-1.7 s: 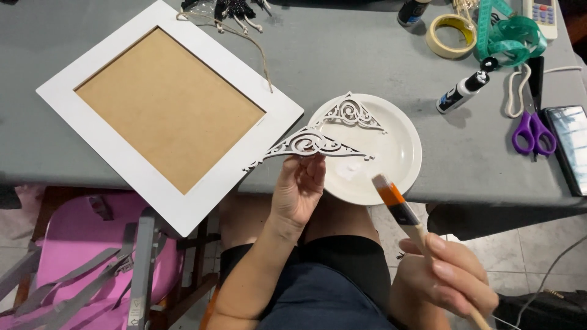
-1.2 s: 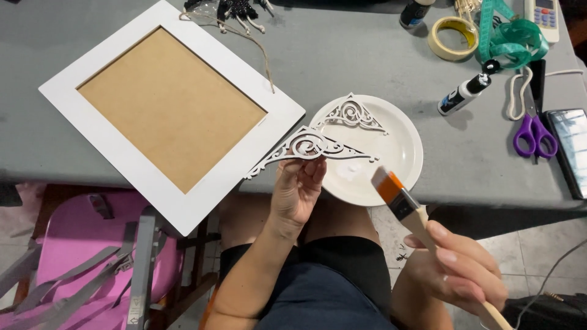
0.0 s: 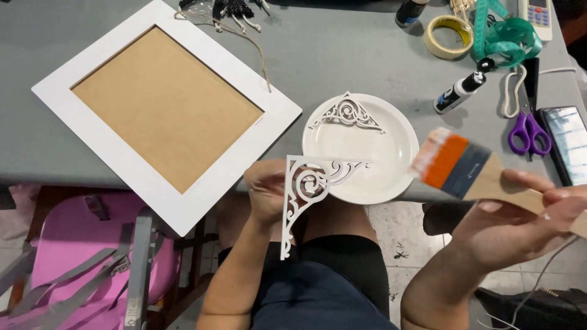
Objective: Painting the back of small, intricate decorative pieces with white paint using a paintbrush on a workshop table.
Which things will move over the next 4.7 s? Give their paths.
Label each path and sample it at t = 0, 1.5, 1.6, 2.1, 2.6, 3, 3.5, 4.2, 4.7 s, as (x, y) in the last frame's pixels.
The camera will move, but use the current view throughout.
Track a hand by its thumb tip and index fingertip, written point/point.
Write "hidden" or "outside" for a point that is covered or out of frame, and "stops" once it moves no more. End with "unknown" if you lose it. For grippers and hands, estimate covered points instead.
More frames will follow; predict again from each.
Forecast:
flat paintbrush with orange bristles and wooden handle: (495, 183) (397, 210) (402, 213) (399, 216) (379, 215) (377, 215) (370, 212) (367, 212) (380, 220)
white ornate scrollwork corner piece: (310, 181) (341, 212) (339, 210) (337, 202) (305, 150) (305, 150) (305, 149) (307, 145) (310, 144)
left hand: (312, 193)/(307, 174) (343, 222)/(332, 213) (340, 219)/(327, 213) (344, 219)/(324, 205) (308, 170)/(303, 155) (306, 167)/(308, 166) (304, 164)/(305, 166) (307, 161)/(307, 154) (309, 159)/(308, 151)
right hand: (577, 199)/(542, 192) (418, 265)/(412, 242) (421, 268)/(416, 243) (420, 274)/(414, 248) (379, 260)/(377, 243) (382, 259)/(376, 238) (375, 260)/(373, 230) (372, 260)/(367, 229) (401, 255)/(384, 242)

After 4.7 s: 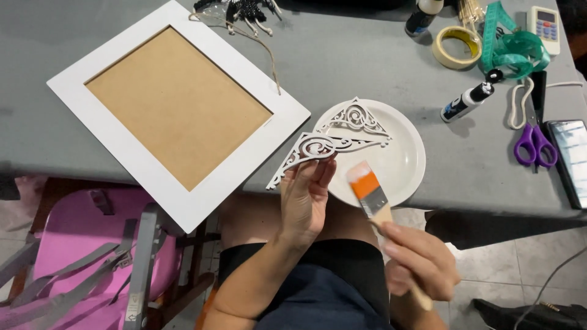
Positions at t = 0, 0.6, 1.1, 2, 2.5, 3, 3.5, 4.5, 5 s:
flat paintbrush with orange bristles and wooden handle: (385, 225) (398, 210) (390, 213) (438, 219) (441, 205) (453, 185) (401, 187) (373, 224) (372, 217)
white ornate scrollwork corner piece: (317, 148) (327, 153) (329, 155) (341, 180) (339, 188) (304, 151) (306, 136) (337, 139) (346, 140)
left hand: (316, 163)/(315, 154) (328, 169)/(329, 163) (333, 168)/(329, 157) (338, 193)/(329, 176) (342, 203)/(328, 194) (311, 160)/(298, 146) (308, 149)/(303, 135) (335, 153)/(337, 144) (344, 159)/(338, 148)
right hand: (406, 260)/(388, 248) (418, 261)/(411, 240) (396, 269)/(398, 243) (481, 256)/(477, 240) (486, 228)/(488, 219) (473, 200)/(483, 190) (398, 196)/(410, 193) (367, 253)/(367, 244) (363, 244)/(364, 234)

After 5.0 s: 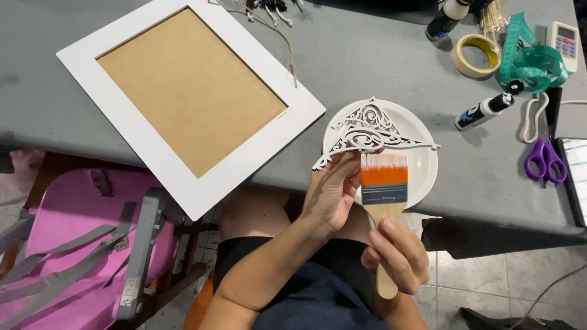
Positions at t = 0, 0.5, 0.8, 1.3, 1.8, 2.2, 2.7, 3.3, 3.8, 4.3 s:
flat paintbrush with orange bristles and wooden handle: (385, 220) (390, 218) (392, 218) (396, 227) (398, 225) (397, 227) (391, 221) (388, 222) (390, 225) (393, 228)
white ornate scrollwork corner piece: (361, 140) (363, 140) (361, 140) (360, 143) (361, 145) (365, 144) (377, 143) (386, 148) (397, 155) (410, 166)
left hand: (358, 159)/(353, 147) (360, 159)/(358, 148) (361, 157)/(357, 144) (365, 161)/(359, 139) (365, 164)/(362, 141) (366, 163)/(361, 144) (364, 163)/(361, 140) (375, 162)/(374, 157) (385, 175)/(401, 166) (388, 185)/(408, 172)
right hand: (374, 246)/(376, 236) (382, 247)/(381, 235) (388, 248)/(386, 232) (400, 265)/(396, 239) (406, 264)/(403, 236) (392, 256)/(390, 246) (383, 247)/(379, 238) (376, 257)/(375, 240) (374, 261)/(376, 242) (379, 262)/(378, 247)

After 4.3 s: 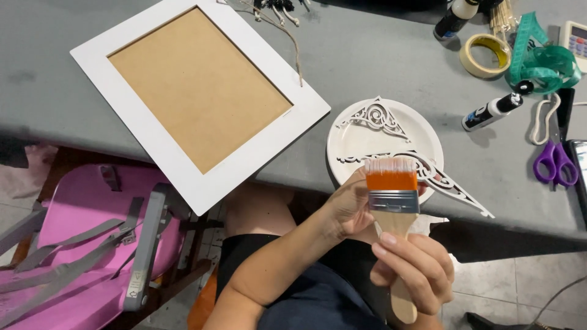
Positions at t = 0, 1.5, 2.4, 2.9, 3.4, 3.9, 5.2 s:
flat paintbrush with orange bristles and wooden handle: (395, 228) (384, 231) (405, 228) (426, 234) (392, 236) (397, 230) (436, 209)
white ornate scrollwork corner piece: (414, 167) (403, 154) (399, 154) (396, 150) (398, 151) (397, 152) (394, 152)
left hand: (391, 185)/(412, 173) (357, 179)/(398, 158) (390, 168)/(390, 146) (385, 164)/(391, 151) (389, 162)/(392, 152) (387, 167)/(387, 145) (384, 168)/(387, 151)
right hand: (380, 262)/(380, 247) (372, 268)/(365, 251) (419, 287)/(403, 248) (436, 265)/(428, 255) (382, 273)/(379, 256) (397, 278)/(388, 247) (491, 242)/(505, 219)

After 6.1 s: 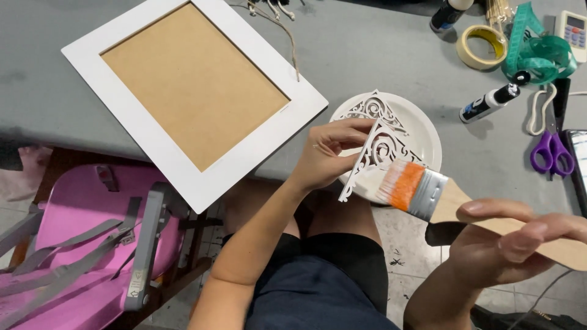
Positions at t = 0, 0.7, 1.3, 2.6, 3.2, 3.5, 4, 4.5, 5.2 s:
flat paintbrush with orange bristles and wooden handle: (466, 209) (463, 205) (456, 189) (446, 211) (452, 210) (453, 212) (477, 222) (466, 225) (451, 232)
white ornate scrollwork corner piece: (382, 148) (373, 149) (369, 155) (377, 163) (376, 162) (377, 162) (375, 160) (377, 160) (381, 160)
left hand: (374, 154)/(376, 142) (363, 153)/(365, 141) (364, 157)/(366, 150) (368, 163)/(371, 157) (367, 161)/(370, 158) (366, 162)/(370, 158) (365, 161)/(371, 156) (364, 162)/(370, 157) (357, 166)/(366, 165)
right hand: (541, 229)/(543, 221) (526, 213)/(526, 214) (514, 213)/(523, 205) (478, 258)/(494, 243) (491, 257)/(500, 241) (496, 251)/(499, 233) (527, 253)/(535, 244) (524, 256)/(523, 250) (501, 264)/(469, 236)

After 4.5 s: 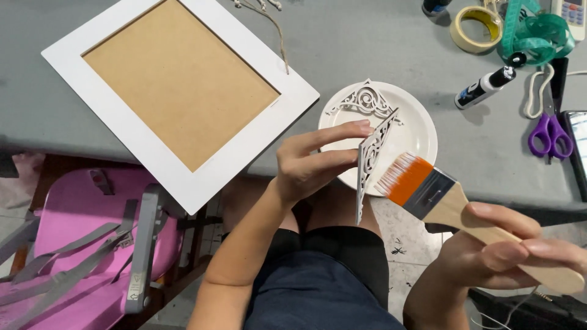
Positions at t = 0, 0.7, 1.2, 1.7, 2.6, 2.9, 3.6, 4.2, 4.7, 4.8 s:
flat paintbrush with orange bristles and wooden handle: (464, 216) (449, 224) (455, 223) (463, 221) (443, 211) (511, 188) (462, 136) (465, 144) (477, 130) (464, 138)
white ornate scrollwork corner piece: (371, 155) (373, 155) (374, 155) (371, 151) (370, 131) (370, 120) (396, 158) (395, 157) (389, 151) (391, 153)
left hand: (357, 157)/(363, 151) (350, 162)/(359, 160) (356, 162)/(362, 160) (363, 155)/(362, 149) (363, 135)/(359, 129) (360, 136)/(358, 123) (380, 154)/(390, 155) (380, 154)/(393, 153) (376, 150)/(382, 147) (376, 148)/(383, 146)
right hand: (524, 247)/(523, 240) (501, 255)/(468, 226) (492, 268)/(502, 241) (524, 250)/(546, 243) (506, 222)/(506, 211) (563, 244)/(550, 207) (523, 138)/(531, 117) (528, 141)/(488, 135) (529, 114)/(509, 97) (492, 123)/(507, 106)

